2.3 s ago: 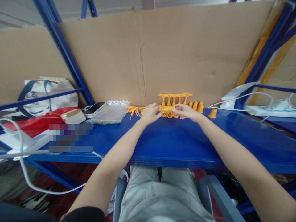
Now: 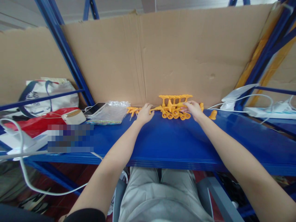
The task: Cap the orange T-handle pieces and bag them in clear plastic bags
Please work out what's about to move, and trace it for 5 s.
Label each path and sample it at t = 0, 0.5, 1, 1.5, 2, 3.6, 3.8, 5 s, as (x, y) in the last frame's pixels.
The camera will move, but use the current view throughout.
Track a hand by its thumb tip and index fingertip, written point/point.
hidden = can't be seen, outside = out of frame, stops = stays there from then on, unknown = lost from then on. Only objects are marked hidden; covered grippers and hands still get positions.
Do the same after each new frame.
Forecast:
left hand: (153, 111)/(154, 107) (148, 116)/(147, 110) (146, 117)/(147, 116) (142, 117)/(145, 114) (141, 114)/(145, 111) (150, 115)/(149, 115) (151, 115)/(150, 115) (150, 113)/(152, 115)
right hand: (182, 103)/(184, 104) (189, 109)/(191, 105) (190, 115)/(186, 111) (193, 113)/(188, 109) unknown

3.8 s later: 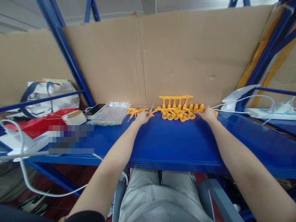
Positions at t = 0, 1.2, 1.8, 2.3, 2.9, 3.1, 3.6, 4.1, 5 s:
orange T-handle corkscrew: (151, 113) (151, 112) (152, 111) (155, 113) (156, 113) (160, 111) (161, 111) stops
orange plastic cap: hidden (188, 105) (186, 106) (176, 110) (177, 110) (173, 111) stops
left hand: (152, 116)/(151, 116) (151, 114)/(152, 116) (152, 114)/(152, 116) (153, 114)/(155, 114) (155, 114)/(157, 114) (157, 113)/(160, 113) (159, 113)/(162, 113) (159, 113)/(162, 112) (162, 113)/(161, 113)
right hand: (197, 112)/(199, 110) (187, 107)/(186, 103) (186, 108)/(184, 104) (177, 113)/(173, 107) (178, 113)/(175, 106) (175, 114)/(171, 107) (174, 114)/(170, 106) (173, 115)/(172, 105) (173, 106)/(175, 113)

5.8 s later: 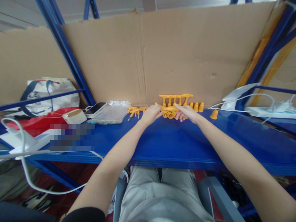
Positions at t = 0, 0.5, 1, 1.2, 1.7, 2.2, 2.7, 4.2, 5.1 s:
orange plastic cap: (214, 115) (214, 115) (214, 115) (214, 115) (214, 115) (214, 115) (214, 115) (198, 106) (177, 111)
left hand: (163, 111)/(161, 111) (162, 111)/(161, 111) (163, 111)/(161, 111) (163, 112)/(161, 111) (162, 110)/(162, 101) (142, 116)/(140, 112) (139, 114)/(140, 113) unknown
right hand: (173, 103)/(174, 113) (172, 104)/(174, 111) (172, 109)/(173, 112) (173, 108)/(172, 112) (174, 105)/(175, 107) (173, 114)/(172, 108) (178, 108)/(178, 101) (196, 110)/(198, 106) (181, 112)/(175, 108)

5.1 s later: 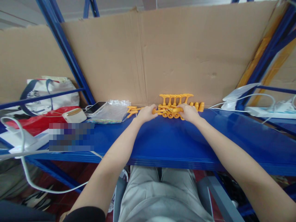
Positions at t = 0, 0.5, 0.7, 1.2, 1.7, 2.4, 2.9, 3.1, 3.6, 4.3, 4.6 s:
orange plastic cap: (177, 110) (177, 110) (173, 111) (172, 110) (170, 109) stops
left hand: (155, 114)/(155, 110) (155, 114)/(155, 110) (158, 114)/(158, 110) (157, 113)/(158, 111) (156, 112)/(157, 108) (158, 111)/(157, 108) (158, 111)/(156, 108) (159, 111)/(157, 107) stops
right hand: (181, 112)/(175, 107) (179, 112)/(176, 108) (175, 112)/(172, 108) (173, 111)/(169, 107) (172, 109)/(172, 108) (172, 105)/(174, 111) (171, 109)/(173, 107) (172, 104)/(176, 112) (171, 109)/(174, 110) (171, 106)/(174, 111) (173, 105)/(174, 107)

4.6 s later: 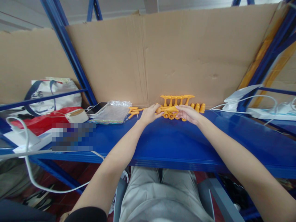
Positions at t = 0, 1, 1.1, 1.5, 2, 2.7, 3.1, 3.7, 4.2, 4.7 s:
orange T-handle corkscrew: (160, 110) (167, 108) (167, 108) hidden hidden hidden hidden hidden hidden hidden
orange plastic cap: (172, 109) (179, 112) (180, 112) hidden hidden hidden hidden hidden hidden hidden
orange T-handle corkscrew: hidden hidden hidden (147, 115) (154, 115) (149, 117) (150, 119) stops
left hand: (162, 113)/(160, 107) (144, 116)/(144, 113) (146, 115)/(147, 112) (149, 117)/(151, 117) (157, 116)/(155, 120) (148, 117)/(151, 115) (148, 117)/(150, 117) (149, 117)/(150, 117) (149, 118)/(150, 117) (147, 119)/(150, 118)
right hand: (174, 106)/(175, 109) (178, 113)/(177, 108) (178, 113)/(177, 109) (193, 107)/(192, 104) (197, 112)/(195, 106) (199, 111)/(198, 106) (198, 113)/(200, 109) (197, 113)/(198, 109) (198, 113)/(201, 109) (198, 110)/(199, 106)

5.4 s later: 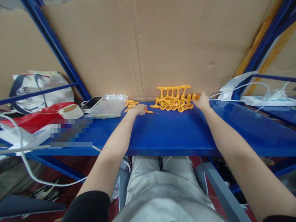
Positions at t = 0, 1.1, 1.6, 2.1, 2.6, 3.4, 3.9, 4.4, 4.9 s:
orange T-handle corkscrew: (148, 112) (148, 105) (149, 102) (150, 100) (152, 102) (152, 103) (153, 103) stops
orange plastic cap: (196, 97) (195, 98) (194, 97) (181, 93) (174, 99) (174, 100) (171, 102) stops
left hand: (143, 113)/(147, 111) (144, 106)/(147, 105) (146, 104)/(148, 102) (149, 102)/(151, 100) (153, 103)/(154, 100) (152, 104)/(153, 102) (153, 105)/(155, 102) stops
right hand: (194, 99)/(196, 95) (192, 102)/(194, 97) (191, 99)/(194, 94) (180, 96)/(180, 92) (173, 101)/(169, 97) (176, 102)/(172, 99) (172, 104)/(168, 101) (170, 104)/(164, 101) (169, 104)/(165, 102)

